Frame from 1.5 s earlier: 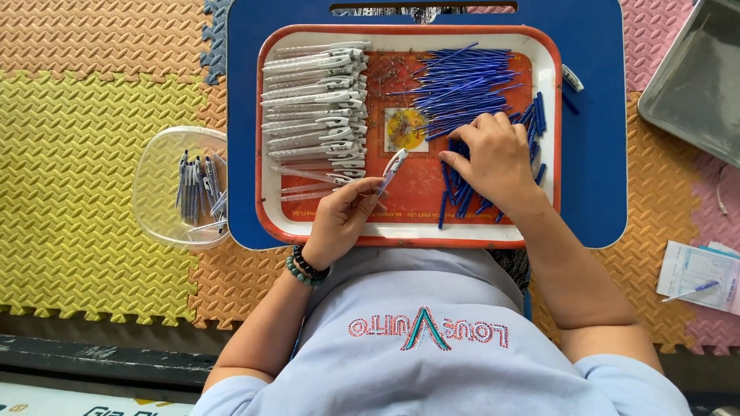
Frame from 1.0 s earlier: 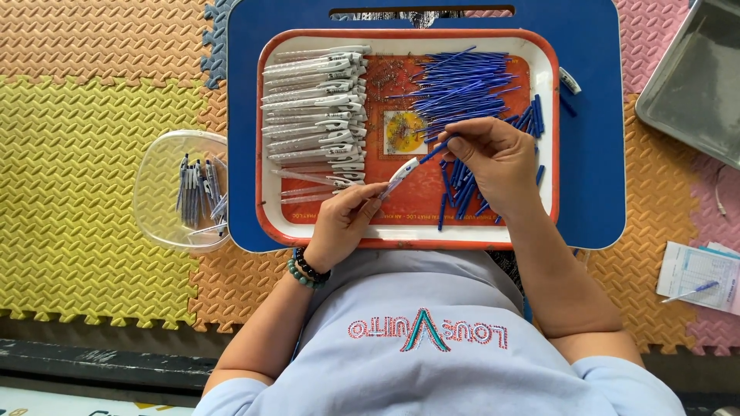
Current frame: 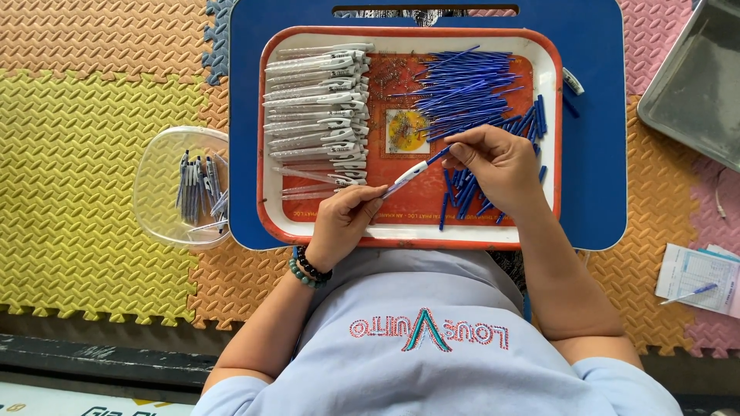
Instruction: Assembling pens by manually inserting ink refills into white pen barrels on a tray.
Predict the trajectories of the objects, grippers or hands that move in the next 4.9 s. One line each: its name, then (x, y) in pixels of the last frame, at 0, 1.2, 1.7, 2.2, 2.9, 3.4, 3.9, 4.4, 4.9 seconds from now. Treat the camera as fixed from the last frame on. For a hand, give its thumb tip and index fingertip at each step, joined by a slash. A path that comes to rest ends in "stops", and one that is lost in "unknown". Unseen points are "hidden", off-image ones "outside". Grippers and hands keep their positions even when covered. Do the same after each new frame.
white pen barrel: (394, 186) (400, 193) (400, 193) (400, 194) (187, 134) hidden hidden hidden hidden
white pen barrel: hidden hidden hidden hidden hidden hidden (340, 173) (363, 184) (362, 191)
left hand: (378, 199)/(384, 190) (384, 204)/(388, 195) (385, 206)/(388, 196) (385, 205)/(388, 196) (182, 166)/(181, 153) (309, 185)/(319, 176) (335, 180)/(339, 173) (354, 192)/(359, 185) (364, 202)/(365, 182)
right hand: (453, 146)/(448, 142) (435, 161)/(434, 175) (432, 156)/(443, 185) (431, 155)/(447, 190) (436, 125)/(439, 120) (422, 134)/(426, 128) (419, 150)/(418, 146) (410, 172)/(404, 161) (473, 115)/(472, 108)

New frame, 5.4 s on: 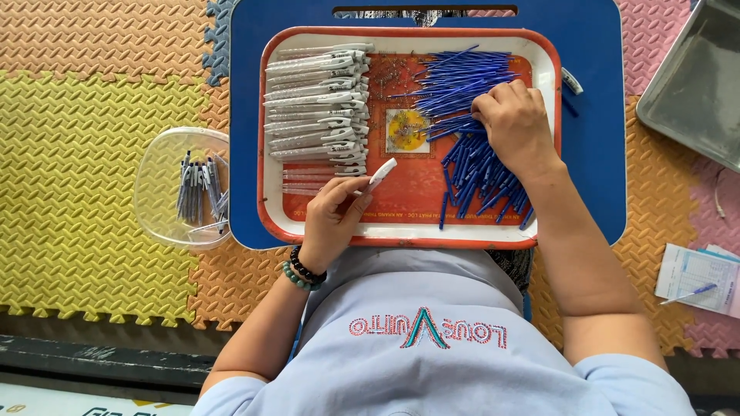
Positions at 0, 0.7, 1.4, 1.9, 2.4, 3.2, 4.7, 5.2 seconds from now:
white pen barrel: (370, 184) (370, 183) (379, 190) (363, 190) (370, 187) (378, 191) stops
thin blue ink refill: hidden (450, 131) (426, 159) hidden hidden hidden hidden hidden
left hand: (367, 196)/(369, 179) (368, 194)/(369, 179) (374, 200)/(380, 187) (363, 198)/(367, 185) (367, 197)/(370, 184) (374, 199)/(379, 189) (376, 203)/(378, 198) (372, 202)/(375, 197)
right hand: (473, 108)/(479, 107) (461, 121)/(460, 120) (432, 146)/(422, 148) (492, 107)/(497, 103) (484, 107)/(487, 102) (418, 166)/(418, 164) (412, 171)/(423, 195) (409, 156)/(427, 203)

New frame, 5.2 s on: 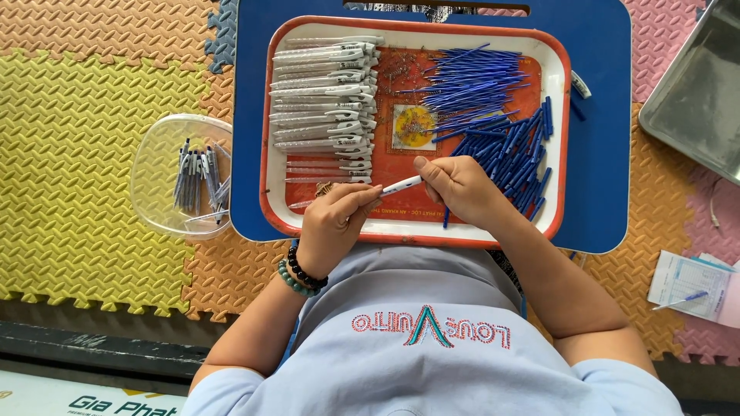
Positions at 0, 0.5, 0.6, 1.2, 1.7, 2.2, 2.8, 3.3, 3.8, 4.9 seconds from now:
white pen barrel: (384, 191) (381, 190) (379, 190) (173, 143) hidden hidden hidden hidden hidden hidden
white pen barrel: (312, 202) (312, 202) (312, 202) (312, 202) (336, 203) (382, 182) (393, 185) (388, 182) (388, 178) (389, 184)
left hand: (378, 199)/(382, 194) (374, 197)/(379, 191) (372, 198)/(378, 192) (189, 159)/(174, 145) (344, 201)/(348, 192) (378, 186)/(384, 174) (383, 192)/(390, 180) (377, 189)/(385, 178) (373, 185)/(383, 173) (380, 191)/(389, 178)
right hand: (418, 154)/(433, 202) (410, 155)/(432, 201) (411, 155)/(425, 200) (407, 140)/(408, 142) (406, 143)/(414, 135) (431, 142)/(427, 139) (421, 163)/(418, 156) (483, 100)/(479, 90) (463, 129)/(466, 129) (478, 126)/(473, 125)

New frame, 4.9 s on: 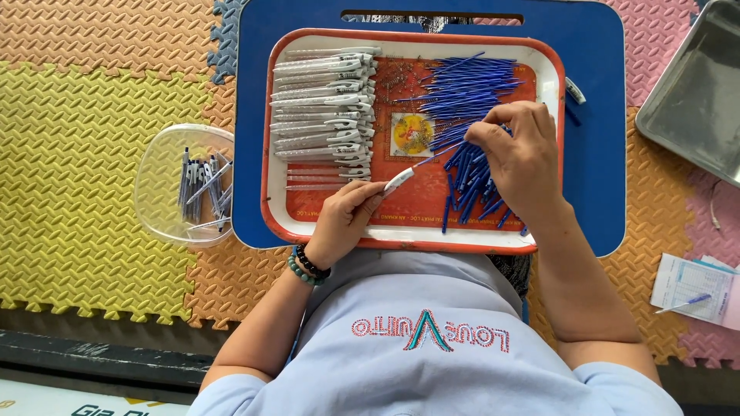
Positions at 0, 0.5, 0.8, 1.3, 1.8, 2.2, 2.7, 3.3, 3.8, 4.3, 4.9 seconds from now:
white pen barrel: (384, 190) (387, 193) (379, 186) (384, 190) (389, 195) (388, 195) (390, 198) (390, 198) (391, 197) (369, 186) hidden
thin blue ink refill: (446, 150) (428, 170) hidden hidden hidden hidden hidden hidden hidden hidden hidden
short blue pen plunger: (446, 215) (446, 215) (446, 215) (444, 207) (427, 218) stops
left hand: (379, 197)/(387, 184) (382, 199)/(391, 187) (374, 194)/(383, 182) (378, 196)/(387, 184) (382, 201)/(392, 189) (382, 200)/(392, 187) (383, 202)/(392, 193) (384, 202)/(391, 194) (384, 202)/(390, 194) (366, 195)/(369, 187) (255, 165)/(259, 160)
right hand: (473, 132)/(468, 131) (438, 164)/(430, 163) (446, 215)/(438, 203) (431, 177)/(429, 171) (430, 178)/(429, 169) (444, 173)/(441, 167) (424, 187)/(422, 181) (418, 174)/(431, 192) (419, 161)/(434, 202) (428, 150)/(429, 168) (412, 158)/(417, 152)

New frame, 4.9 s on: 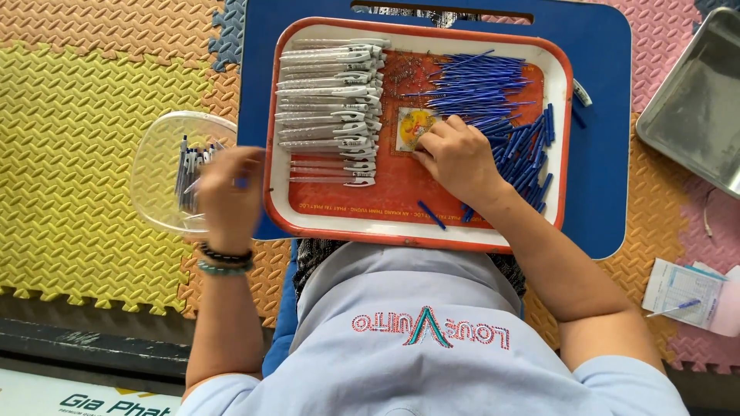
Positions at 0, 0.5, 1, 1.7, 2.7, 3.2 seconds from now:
white pen barrel: (333, 180) (347, 182) (371, 179) (384, 187) stops
left hand: (259, 155)/(263, 150) (344, 185)/(347, 178) (361, 187)/(369, 179) (374, 193)/(381, 186) stops
right hand: (417, 154)/(422, 149) (433, 155)/(429, 148) (443, 159)/(442, 140) (424, 167)/(421, 161) (475, 128)/(484, 125) (439, 160)/(433, 157)

